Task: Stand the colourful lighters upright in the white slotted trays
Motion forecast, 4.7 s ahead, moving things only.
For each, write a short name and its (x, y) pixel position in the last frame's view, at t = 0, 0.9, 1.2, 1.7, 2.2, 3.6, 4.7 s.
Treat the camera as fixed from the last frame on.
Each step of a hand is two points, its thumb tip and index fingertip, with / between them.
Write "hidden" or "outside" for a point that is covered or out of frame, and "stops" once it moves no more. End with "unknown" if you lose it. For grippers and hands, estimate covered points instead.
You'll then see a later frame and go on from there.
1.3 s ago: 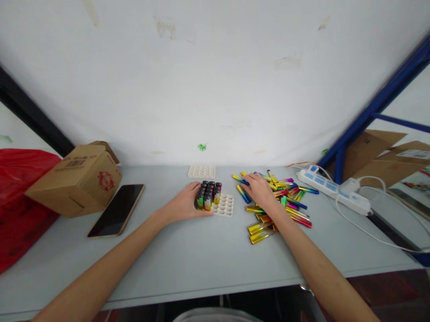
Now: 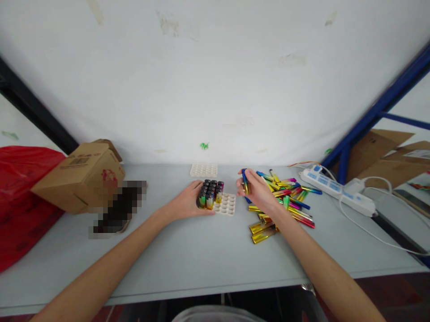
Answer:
blue and gold lighter: (245, 182) (238, 190) (236, 191) (236, 191) (228, 188) (218, 198) (218, 198)
blue and gold lighter: (247, 199) hidden hidden hidden hidden (245, 194) (242, 183)
right hand: (243, 170)/(239, 175) (233, 179)/(240, 197) (231, 180)/(237, 199) (231, 179)/(236, 200) (224, 188)/(225, 193) (243, 193)/(247, 192) (233, 178)/(237, 189)

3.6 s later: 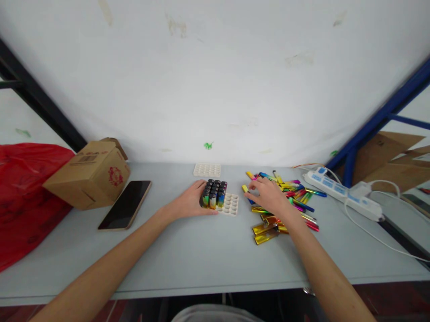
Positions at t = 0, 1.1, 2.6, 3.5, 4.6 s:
blue and gold lighter: (248, 194) (246, 183) (240, 192) (229, 199) (220, 202)
right hand: (246, 193)/(250, 192) (236, 178)/(240, 189) (229, 191)/(237, 198) (223, 203)/(226, 206) (255, 210)/(257, 206)

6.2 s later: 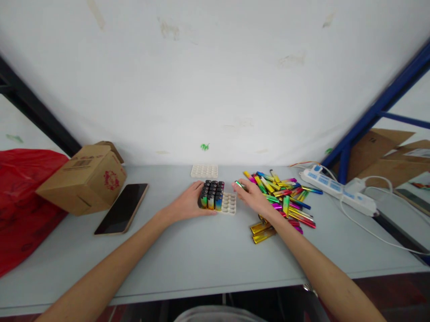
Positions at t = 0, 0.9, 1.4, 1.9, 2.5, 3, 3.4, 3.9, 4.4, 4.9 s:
green and gold lighter: (241, 185) (243, 189) (243, 189) (234, 193) (229, 190) stops
green and gold lighter: (260, 184) (260, 184) (260, 184) (260, 184) (260, 184) (260, 184) (261, 185) (244, 175) (241, 184) (243, 191)
right hand: (229, 183)/(239, 192) (231, 185)/(244, 197) (232, 187)/(241, 196) (228, 185)/(239, 196) (226, 191)/(232, 197) (255, 192)/(254, 191) (256, 191)/(259, 193) (244, 176)/(253, 180) (232, 181)/(238, 193) (234, 190)/(243, 198)

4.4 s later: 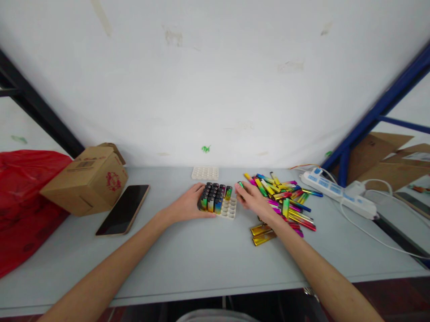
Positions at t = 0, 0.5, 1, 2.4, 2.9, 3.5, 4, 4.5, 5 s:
green and gold lighter: (242, 186) (244, 193) (242, 192) (231, 195) (228, 197) stops
blue and gold lighter: (263, 178) (263, 178) (263, 178) (263, 178) (263, 178) (257, 187) (254, 190) (249, 183) (245, 191)
pink and gold lighter: (250, 180) (250, 180) (250, 180) (250, 180) (250, 180) (242, 186) (237, 194) stops
right hand: (233, 183)/(238, 194) (234, 191)/(243, 200) (229, 188)/(242, 200) (225, 197)/(233, 203) (242, 182)/(244, 188) (251, 188)/(252, 183) (248, 192)/(249, 191) (244, 179)/(245, 182) (241, 180)/(247, 197)

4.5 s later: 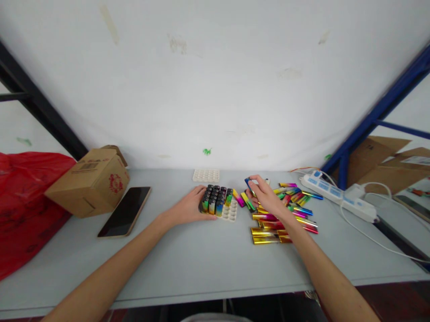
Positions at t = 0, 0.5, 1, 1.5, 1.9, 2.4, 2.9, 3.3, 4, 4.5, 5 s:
blue and gold lighter: (250, 185) (246, 193) (245, 193) (243, 195) (243, 191) (236, 197) (231, 198) (228, 202) stops
green and gold lighter: (248, 201) hidden hidden hidden hidden hidden hidden hidden (247, 198) (247, 181) (250, 186)
right hand: (245, 181)/(246, 184) (242, 183)/(248, 200) (240, 183)/(246, 200) (239, 186)/(244, 204) (241, 179)/(239, 198) (231, 193)/(239, 200) (226, 199)/(233, 204) (231, 196)/(240, 203) (244, 200)/(243, 194) (247, 179)/(252, 183) (242, 182)/(244, 184)

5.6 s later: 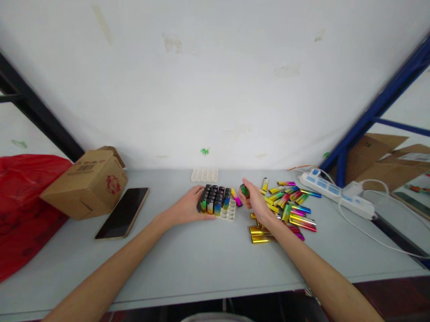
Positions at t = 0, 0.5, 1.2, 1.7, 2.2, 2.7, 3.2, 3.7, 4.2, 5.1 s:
green and gold lighter: (245, 191) (243, 192) (240, 195) (236, 190) (230, 206) (226, 205) stops
pink and gold lighter: (236, 198) (236, 198) (236, 198) (236, 198) (236, 198) (236, 198) (236, 198) (236, 197) (242, 188) (247, 186)
right hand: (241, 176)/(245, 197) (239, 180)/(244, 198) (236, 184)/(242, 201) (236, 185)/(236, 198) (228, 204)/(229, 204) (225, 207)/(226, 205) (243, 187)/(244, 191) (235, 199)/(233, 196) (242, 193)/(237, 186) (234, 183)/(243, 198)

